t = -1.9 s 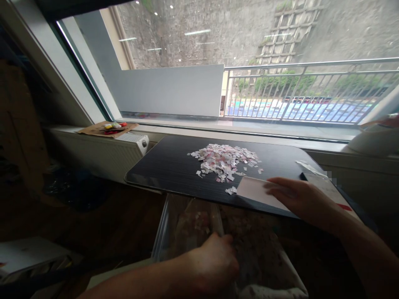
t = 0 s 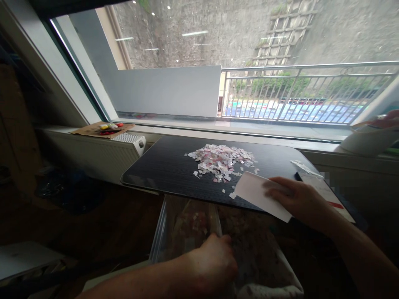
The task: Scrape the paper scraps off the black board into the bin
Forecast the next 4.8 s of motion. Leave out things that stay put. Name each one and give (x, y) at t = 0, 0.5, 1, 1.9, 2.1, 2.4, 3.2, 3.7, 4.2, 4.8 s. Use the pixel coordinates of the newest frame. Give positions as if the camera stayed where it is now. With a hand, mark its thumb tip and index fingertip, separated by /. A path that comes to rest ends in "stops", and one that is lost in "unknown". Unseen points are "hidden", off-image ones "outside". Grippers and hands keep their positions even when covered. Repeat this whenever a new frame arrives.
pale pink plastic scraper: (261, 194) (269, 190) (257, 189) (266, 194) (255, 192) (258, 190) (256, 195) (262, 198) (257, 188) (258, 186)
right hand: (267, 190)/(260, 185) (276, 186)/(270, 183) (266, 187)/(258, 184) (272, 190)/(265, 188) (263, 188)/(256, 186) (263, 187)/(257, 184) (260, 192)/(254, 188) (268, 192)/(261, 188) (258, 184)/(254, 181) (262, 182)/(257, 179)

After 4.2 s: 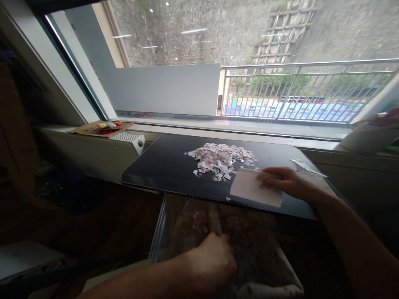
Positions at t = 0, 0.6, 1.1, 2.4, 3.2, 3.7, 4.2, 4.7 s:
pale pink plastic scraper: (256, 187) (257, 185) (256, 192) (252, 179) (250, 175) (254, 179) (256, 179) (254, 183)
clear plastic two-part bin: (216, 242) (216, 242) (215, 243) (231, 243) (222, 238) (221, 240) stops
left hand: (219, 275)/(217, 278) (220, 273)/(216, 276) (219, 274)/(216, 277) (235, 285)/(232, 286) (226, 272)/(222, 278) (229, 279)/(222, 279) stops
right hand: (258, 182)/(254, 179) (261, 180)/(257, 178) (259, 189)/(253, 186) (259, 179)/(253, 172) (255, 172)/(256, 171) (261, 176)/(262, 176) (264, 176)/(263, 177) (260, 179)/(259, 178)

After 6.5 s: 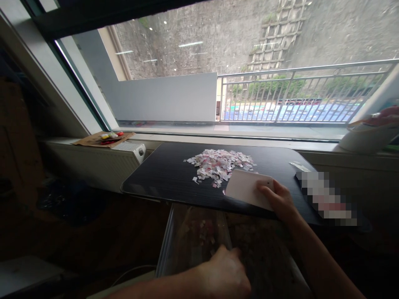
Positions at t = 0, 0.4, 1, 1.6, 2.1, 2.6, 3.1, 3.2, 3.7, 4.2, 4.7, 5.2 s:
pale pink plastic scraper: (249, 189) (248, 186) (243, 191) (240, 195) (244, 186) (244, 187) (244, 187) (242, 189) (243, 191) (242, 188) (257, 196) (255, 194)
clear plastic two-part bin: (225, 249) (234, 252) (235, 250) (234, 249) (233, 249) stops
left hand: (235, 293)/(229, 294) (244, 295)/(237, 298) (245, 294)/(239, 297) (243, 293)/(238, 295) (243, 291)/(238, 295) (245, 293)/(238, 296) (244, 294)/(238, 296) (243, 293)/(237, 296) (243, 293)/(237, 294) (241, 295)/(235, 298) stops
right hand: (257, 185)/(256, 184) (254, 184)/(253, 183) (250, 187)/(250, 186) (246, 190)/(245, 190) (251, 182)/(250, 181) (249, 184)/(248, 183) (250, 184)/(249, 184) (249, 185)/(248, 186) (251, 187)/(250, 187) (248, 184)/(247, 184) (259, 188)/(258, 190) (258, 189)/(257, 189)

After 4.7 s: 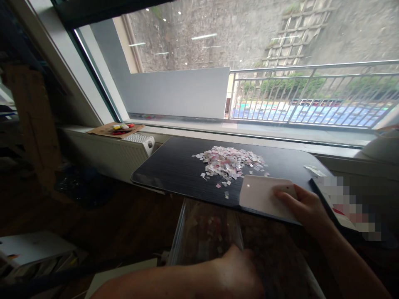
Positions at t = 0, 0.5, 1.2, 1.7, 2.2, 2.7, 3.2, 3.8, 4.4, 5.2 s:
pale pink plastic scraper: (267, 197) (266, 196) (246, 186) (254, 190) (268, 192) (264, 190) (271, 192) (258, 185) (247, 186) (245, 191)
right hand: (271, 190)/(268, 191) (269, 190)/(268, 190) (253, 182)/(251, 185) (262, 188)/(261, 187) (275, 187)/(273, 188) (271, 187)/(269, 187) (279, 191)/(279, 191) (264, 184)/(264, 182) (251, 187)/(250, 185) (248, 191)/(248, 189)

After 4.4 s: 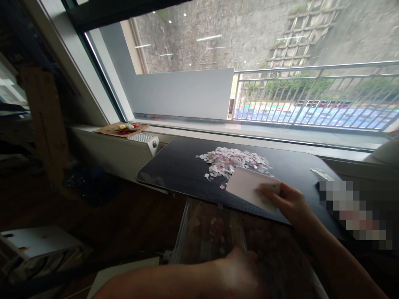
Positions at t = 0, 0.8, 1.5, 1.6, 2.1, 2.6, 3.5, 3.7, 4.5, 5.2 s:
pale pink plastic scraper: (252, 189) (249, 194) (250, 191) (248, 190) (243, 189) (245, 193) (242, 195) (241, 194) (242, 188) (243, 189)
left hand: outside/(240, 297) outside/(242, 298) outside outside/(242, 298) outside outside/(241, 298) (250, 298)/(241, 298) outside/(245, 296) (232, 290)/(229, 293) (233, 295)/(229, 296)
right hand: (255, 189)/(255, 188) (252, 193)/(252, 191) (256, 191)/(255, 189) (255, 190)/(254, 188) (249, 188)/(247, 187) (250, 192)/(250, 188) (248, 193)/(247, 192) (247, 192)/(247, 190) (247, 188)/(245, 188) (248, 187)/(246, 189)

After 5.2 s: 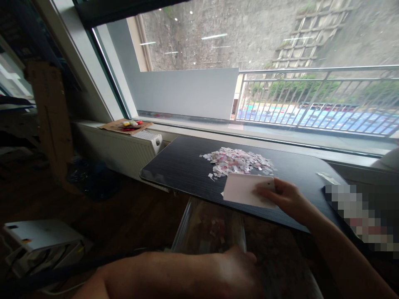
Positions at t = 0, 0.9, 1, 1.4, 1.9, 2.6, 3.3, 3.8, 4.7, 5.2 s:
pale pink plastic scraper: (248, 190) (252, 189) (267, 197) (273, 198) (290, 205) (259, 187) (255, 183) (246, 186) (240, 190) (245, 197)
right hand: (254, 189)/(251, 190) (260, 191)/(261, 194) (274, 194)/(273, 198) (282, 197)/(279, 196) (302, 205)/(295, 205) (264, 187)/(263, 188) (259, 183)/(258, 184) (250, 186)/(250, 188) (247, 189)/(244, 190) (255, 196)/(250, 196)

